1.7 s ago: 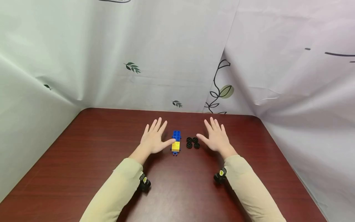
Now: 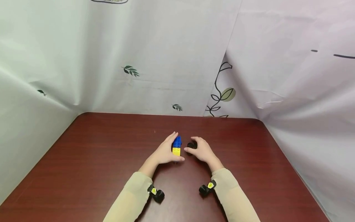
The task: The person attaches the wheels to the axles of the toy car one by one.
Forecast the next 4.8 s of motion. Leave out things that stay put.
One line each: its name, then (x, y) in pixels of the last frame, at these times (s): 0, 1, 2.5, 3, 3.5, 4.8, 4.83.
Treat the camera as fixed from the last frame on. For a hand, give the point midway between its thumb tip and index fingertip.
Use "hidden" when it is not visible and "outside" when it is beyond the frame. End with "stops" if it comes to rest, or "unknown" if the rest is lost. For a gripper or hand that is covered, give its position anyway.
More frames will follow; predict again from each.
black toy wheel: (190, 145) (190, 143) (185, 141) (182, 141) (183, 142) (183, 145) (183, 145)
left hand: (179, 146) (176, 144) (174, 139) (174, 139) (175, 139) stops
right hand: (186, 144) (185, 144) (183, 142) (180, 142) (181, 141) (178, 140) (178, 140)

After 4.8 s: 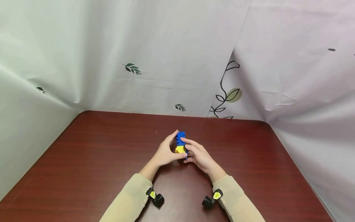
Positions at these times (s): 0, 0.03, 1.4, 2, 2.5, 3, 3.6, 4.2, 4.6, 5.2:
right hand: (180, 143) (180, 143) (181, 144) (182, 142) (185, 143) (192, 143) (200, 140) (200, 144) (199, 145) (199, 147)

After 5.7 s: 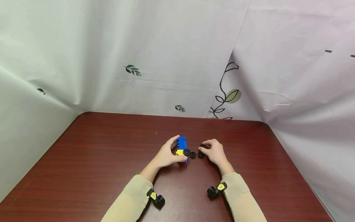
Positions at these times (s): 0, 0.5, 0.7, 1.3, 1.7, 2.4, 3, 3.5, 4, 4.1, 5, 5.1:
blue and yellow toy car: (183, 149) (183, 149) (183, 149) (184, 150) (184, 150) (185, 151) (187, 151) (187, 152) (188, 152) stops
black toy wheel: (186, 152) (186, 152) (187, 152) (187, 153) (189, 154) (190, 155) (191, 156) (192, 156) (192, 156) (192, 156) (195, 159) (195, 160)
black toy wheel: (202, 147) (202, 147) (203, 147) (204, 142) (204, 140) (202, 139) (198, 138) (194, 139) (193, 140) stops
right hand: (199, 147) (199, 148) (199, 147) (201, 141) (200, 140) (199, 139) (196, 139) (193, 141) stops

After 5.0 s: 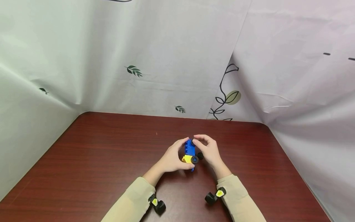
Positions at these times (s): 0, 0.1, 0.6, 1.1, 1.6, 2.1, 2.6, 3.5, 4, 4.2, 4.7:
blue and yellow toy car: (190, 154) (190, 154) (191, 154) (191, 153) (191, 152) (191, 152) (191, 152) (191, 152) (188, 151) (187, 149) (184, 148)
black toy wheel: (195, 160) (195, 160) (195, 159) (195, 159) (196, 158) (196, 158) (196, 158) (196, 158) (193, 156) (190, 153) (188, 152)
black toy wheel: (193, 142) (194, 142) (195, 141) (195, 141) (195, 141) (195, 140) (195, 140) (195, 141) (191, 139) (189, 139) (186, 138)
left hand: (190, 152) (190, 152) (190, 152) (189, 151) (190, 151) (190, 150) (190, 150) (190, 151) (187, 149) (185, 147) (181, 147)

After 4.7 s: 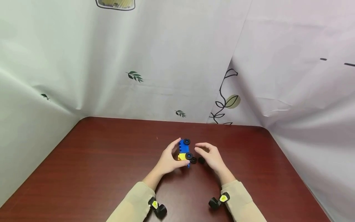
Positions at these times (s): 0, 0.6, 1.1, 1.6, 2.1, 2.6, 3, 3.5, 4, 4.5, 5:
black toy wheel: (189, 156) (188, 157) (187, 152) (190, 156) (196, 161) (194, 161) (192, 161) hidden hidden hidden hidden
black toy wheel: (186, 142) (186, 143) (184, 142) (186, 140) (193, 143) (192, 146) (190, 149) (188, 153) (186, 156) hidden hidden
left hand: (182, 151) (181, 151) (181, 149) (184, 150) (189, 153) (184, 147) (181, 144) (182, 146) (180, 147) (179, 146) (179, 149)
right hand: (193, 148) (191, 156) (190, 158) (192, 149) (191, 148) (190, 147) (188, 148) (186, 149) (184, 150) (185, 152) (188, 154)

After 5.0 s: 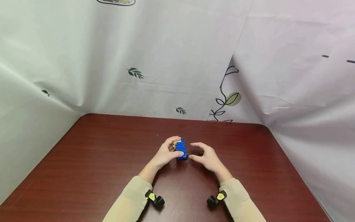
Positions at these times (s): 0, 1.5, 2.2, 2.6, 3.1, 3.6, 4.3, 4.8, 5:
blue and yellow toy car: (180, 149) (183, 151) (185, 154) (186, 155) (187, 155) (189, 156) (191, 157) stops
left hand: (179, 146) (181, 149) (183, 152) (185, 153) (185, 153) (188, 154) (189, 155) stops
right hand: (188, 152) (191, 150) (194, 147) (194, 147) (194, 147) (193, 145) stops

